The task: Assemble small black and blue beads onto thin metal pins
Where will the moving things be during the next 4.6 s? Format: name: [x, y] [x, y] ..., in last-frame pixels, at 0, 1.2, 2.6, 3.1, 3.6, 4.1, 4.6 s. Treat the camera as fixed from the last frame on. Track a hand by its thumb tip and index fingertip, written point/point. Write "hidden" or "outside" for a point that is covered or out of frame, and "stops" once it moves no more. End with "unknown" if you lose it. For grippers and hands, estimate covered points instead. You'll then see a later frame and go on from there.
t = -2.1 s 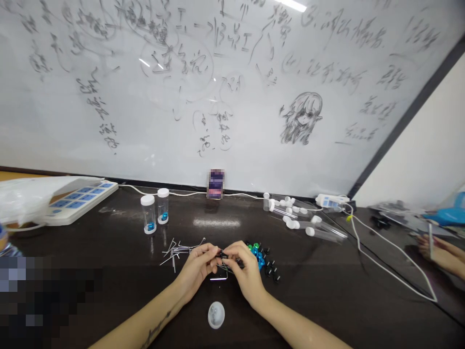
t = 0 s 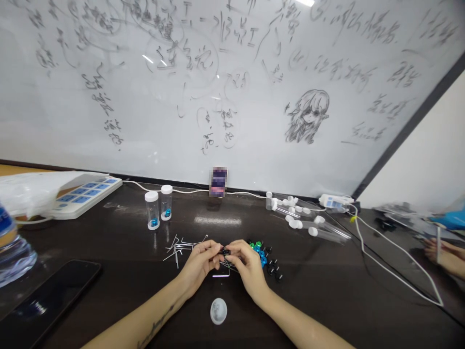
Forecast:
right hand: [228, 255]/[226, 252] [228, 254]/[231, 256] [229, 253]/[230, 260] [228, 253]/[228, 256] [230, 253]/[229, 249] [229, 253]/[229, 252] [235, 246]/[228, 246]

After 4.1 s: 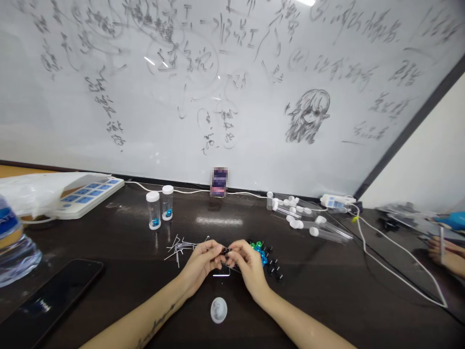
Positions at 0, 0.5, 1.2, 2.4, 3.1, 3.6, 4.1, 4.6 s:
right hand: [230, 252]/[230, 251] [236, 246]/[229, 245] [233, 247]/[228, 261] [236, 245]/[225, 252] [230, 250]/[226, 258] [230, 251]/[224, 254] [230, 251]/[230, 258] [230, 250]/[231, 256]

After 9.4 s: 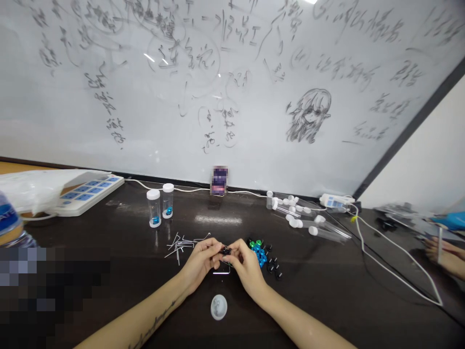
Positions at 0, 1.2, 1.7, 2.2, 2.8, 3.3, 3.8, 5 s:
right hand: [225, 253]/[230, 255] [229, 250]/[232, 263] [225, 254]/[230, 260] [226, 252]/[231, 264] [224, 254]/[230, 258] [225, 254]/[230, 259] [228, 250]/[231, 267] [227, 251]/[227, 262]

